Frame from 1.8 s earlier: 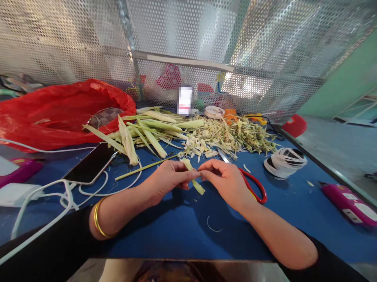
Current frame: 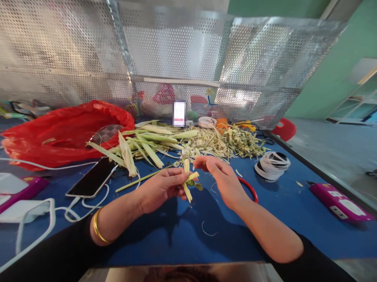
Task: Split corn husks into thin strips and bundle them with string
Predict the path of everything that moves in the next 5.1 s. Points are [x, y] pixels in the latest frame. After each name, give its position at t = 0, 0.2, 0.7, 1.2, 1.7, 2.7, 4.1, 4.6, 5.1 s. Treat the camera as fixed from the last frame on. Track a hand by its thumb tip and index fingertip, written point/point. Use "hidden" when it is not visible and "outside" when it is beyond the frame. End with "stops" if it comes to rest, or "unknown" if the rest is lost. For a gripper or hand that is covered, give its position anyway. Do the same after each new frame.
small tied green husk bundle: [189, 180] [183, 172] [185, 177] [181, 174] [188, 174] [191, 189] [198, 186] stops
long pale corn husk: [107, 153] [107, 153] [107, 153] [107, 153] [107, 153] [107, 153] [107, 153] [97, 124] [188, 167]
left hand: [191, 174]/[194, 181] [184, 167]/[188, 169] [191, 178]/[191, 177] [187, 171]/[187, 174] [186, 172]/[190, 172] [197, 189]/[200, 187] [113, 150]/[108, 157] [105, 127]/[110, 129] [189, 162]/[186, 165]
right hand: [205, 161]/[196, 161] [193, 178]/[190, 177] [194, 182]/[200, 190] [194, 179]/[198, 187] [194, 176]/[190, 178] [192, 178]/[194, 181] [204, 171]/[203, 167] [209, 164]/[208, 160] [186, 166]/[191, 172]

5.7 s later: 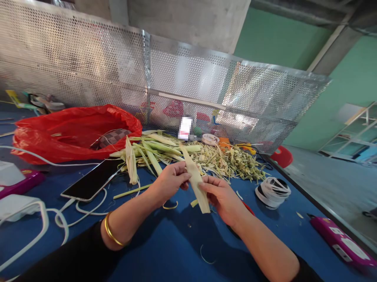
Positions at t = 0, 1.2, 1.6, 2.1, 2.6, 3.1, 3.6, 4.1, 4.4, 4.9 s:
long pale corn husk: [196, 179] [191, 165] [191, 163] [186, 170] [188, 164] [195, 176] [204, 182] [201, 188] [200, 194] [201, 196]
left hand: [195, 175]/[197, 174] [201, 179]/[202, 179] [199, 174]/[198, 176] [189, 164]/[187, 163] [199, 177]/[199, 178] [204, 187]/[203, 184] [207, 202]/[204, 195] [203, 180]/[197, 184] [204, 181]/[205, 185] [200, 181]/[205, 184]
right hand: [198, 185]/[200, 188] [200, 182]/[202, 188] [199, 182]/[202, 189] [195, 186]/[199, 194] [199, 181]/[200, 189] [204, 176]/[204, 185] [206, 177]/[207, 181] [200, 181]/[199, 186] stops

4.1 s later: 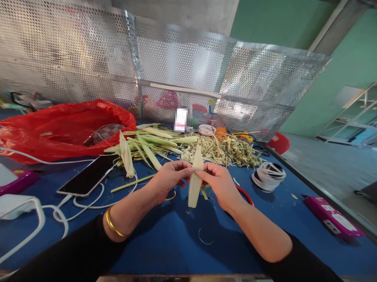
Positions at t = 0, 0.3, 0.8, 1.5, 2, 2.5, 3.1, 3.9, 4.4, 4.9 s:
long pale corn husk: [196, 177] [195, 182] [197, 184] [195, 175] [196, 158] [184, 154] [185, 148] [191, 154] [190, 153] [199, 147]
scissors with red and yellow handles: [239, 190] [239, 190] [239, 190] [239, 190] [239, 190] [235, 184] [219, 160] [220, 167] [223, 168] [221, 165]
left hand: [198, 169]/[192, 174] [198, 170]/[200, 174] [195, 170]/[200, 173] [197, 169]/[193, 173] [202, 159]/[197, 164] [197, 146]/[196, 147] [194, 143]/[193, 145] [201, 151]/[198, 152] [201, 146]/[200, 143] [209, 138]/[203, 136]
right hand: [194, 170]/[194, 175] [193, 171]/[192, 175] [194, 172]/[194, 176] [199, 173]/[200, 172] [228, 180]/[227, 177] [242, 196]/[233, 181] [213, 170]/[212, 159] [211, 171]/[213, 167] [226, 173]/[222, 164] [208, 135]/[208, 137]

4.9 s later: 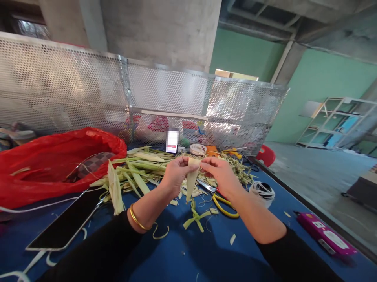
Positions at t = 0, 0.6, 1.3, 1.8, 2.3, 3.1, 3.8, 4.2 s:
long pale corn husk: [192, 176] [197, 183] [190, 178] [174, 162] [174, 165] [202, 180] [200, 187] [203, 193]
left hand: [201, 167]/[195, 164] [200, 165]/[199, 169] [191, 156]/[189, 161] [171, 149]/[170, 152] [170, 149]/[167, 152] [197, 159]/[199, 161] [204, 166]/[202, 169] [203, 164]/[202, 172]
right hand: [200, 163]/[200, 164] [199, 167]/[201, 167] [200, 168]/[201, 170] [229, 203]/[231, 202] [235, 163]/[238, 166] [197, 172]/[198, 173] [203, 164]/[204, 165] [203, 165]/[203, 167]

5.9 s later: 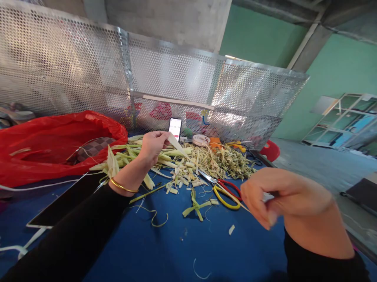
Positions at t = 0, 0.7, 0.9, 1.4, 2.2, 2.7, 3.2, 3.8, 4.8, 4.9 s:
long pale corn husk: [178, 146] [188, 160] [199, 164] [200, 166] [184, 179] [184, 180] [184, 185] [183, 182] stops
left hand: [171, 133]/[172, 136] [184, 140]/[182, 143] [192, 144]/[192, 147] [198, 167]/[196, 172] [183, 195]/[180, 197] [185, 204]/[186, 205] [186, 209]/[185, 212] [186, 206]/[186, 209] [190, 211]/[188, 204] [191, 212]/[187, 206]
right hand: [263, 217]/[267, 231] [217, 154]/[221, 154] [206, 155]/[203, 161] [202, 169]/[208, 180] [231, 167]/[228, 164] [187, 216]/[178, 219] [193, 210]/[185, 217] [191, 209]/[190, 212] [192, 205]/[194, 204] [192, 206]/[195, 206]

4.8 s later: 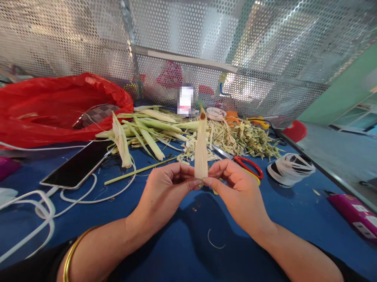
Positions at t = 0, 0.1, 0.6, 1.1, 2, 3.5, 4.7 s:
long pale corn husk: [201, 150] [200, 151] [200, 152] [193, 157] [193, 155] [193, 159] [197, 151]
left hand: [205, 183]/[201, 175] [206, 183]/[202, 177] [207, 182]/[204, 182] [199, 183]/[199, 183] [203, 182]/[202, 182] [202, 179]/[198, 177] [202, 176]/[201, 181]
right hand: [207, 177]/[210, 176] [206, 177]/[211, 178] [207, 180]/[220, 179] [208, 182]/[196, 181] [206, 179]/[204, 185] [208, 178]/[201, 181] [207, 176]/[205, 183]

